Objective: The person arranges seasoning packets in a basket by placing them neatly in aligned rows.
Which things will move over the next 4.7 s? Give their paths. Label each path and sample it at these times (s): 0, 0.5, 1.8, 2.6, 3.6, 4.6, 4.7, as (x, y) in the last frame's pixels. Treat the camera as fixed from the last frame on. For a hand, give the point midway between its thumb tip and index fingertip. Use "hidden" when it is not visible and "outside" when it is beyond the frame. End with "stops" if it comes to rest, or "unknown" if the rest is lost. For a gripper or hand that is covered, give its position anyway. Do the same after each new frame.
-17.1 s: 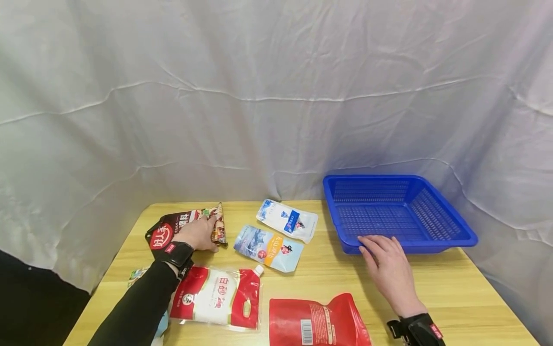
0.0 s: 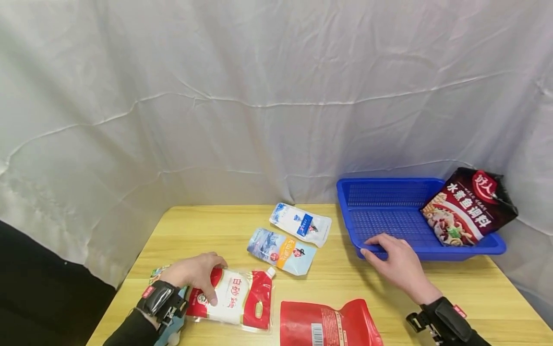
red and white sugar pouch: (230, 296) (229, 296) (258, 256) (295, 246) (299, 250) (293, 256) (293, 255)
left hand: (225, 285) (224, 286) (245, 244) (281, 234) (285, 238) (288, 246) (287, 244)
right hand: (365, 249) (365, 249) (367, 240) (331, 238) (321, 247) (312, 245) (313, 244)

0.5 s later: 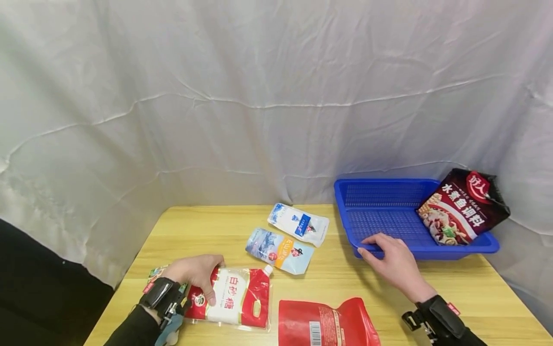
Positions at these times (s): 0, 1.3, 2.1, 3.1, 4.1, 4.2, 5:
red and white sugar pouch: (228, 295) (257, 255) (294, 245) (297, 249) (292, 255) (292, 254) (299, 232)
left hand: (223, 286) (243, 243) (280, 233) (283, 237) (286, 245) (286, 244) (282, 227)
right hand: (362, 248) (364, 239) (329, 237) (319, 246) (310, 244) (311, 243) (308, 239)

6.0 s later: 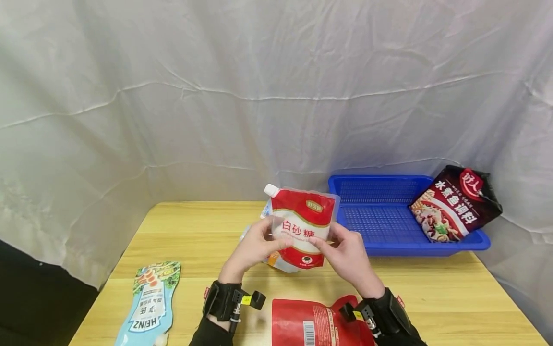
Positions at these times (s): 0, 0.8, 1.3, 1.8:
red and white sugar pouch: (301, 228) (305, 232) (311, 237) hidden
left hand: (292, 232) (300, 244) (301, 244) unknown
right hand: (314, 235) (320, 232) (325, 233) unknown

